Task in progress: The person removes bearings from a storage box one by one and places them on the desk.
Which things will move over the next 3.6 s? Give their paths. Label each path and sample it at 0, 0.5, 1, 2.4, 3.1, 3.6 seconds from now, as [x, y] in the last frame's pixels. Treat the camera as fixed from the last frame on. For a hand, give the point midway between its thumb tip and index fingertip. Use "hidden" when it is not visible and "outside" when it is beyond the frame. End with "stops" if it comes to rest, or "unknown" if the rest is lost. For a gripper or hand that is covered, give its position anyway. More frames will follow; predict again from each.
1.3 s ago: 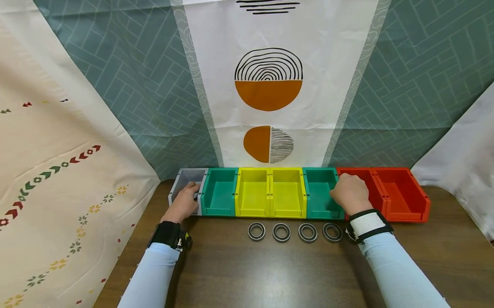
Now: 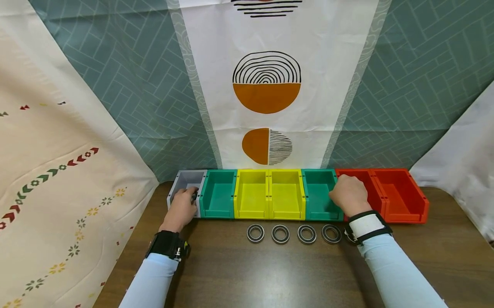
black and silver ball bearing: [193, 196] [192, 186] [206, 186] [231, 220] [232, 227] [233, 229]
left hand: [194, 194] [191, 183] [206, 185] [236, 219] [236, 224] [236, 230]

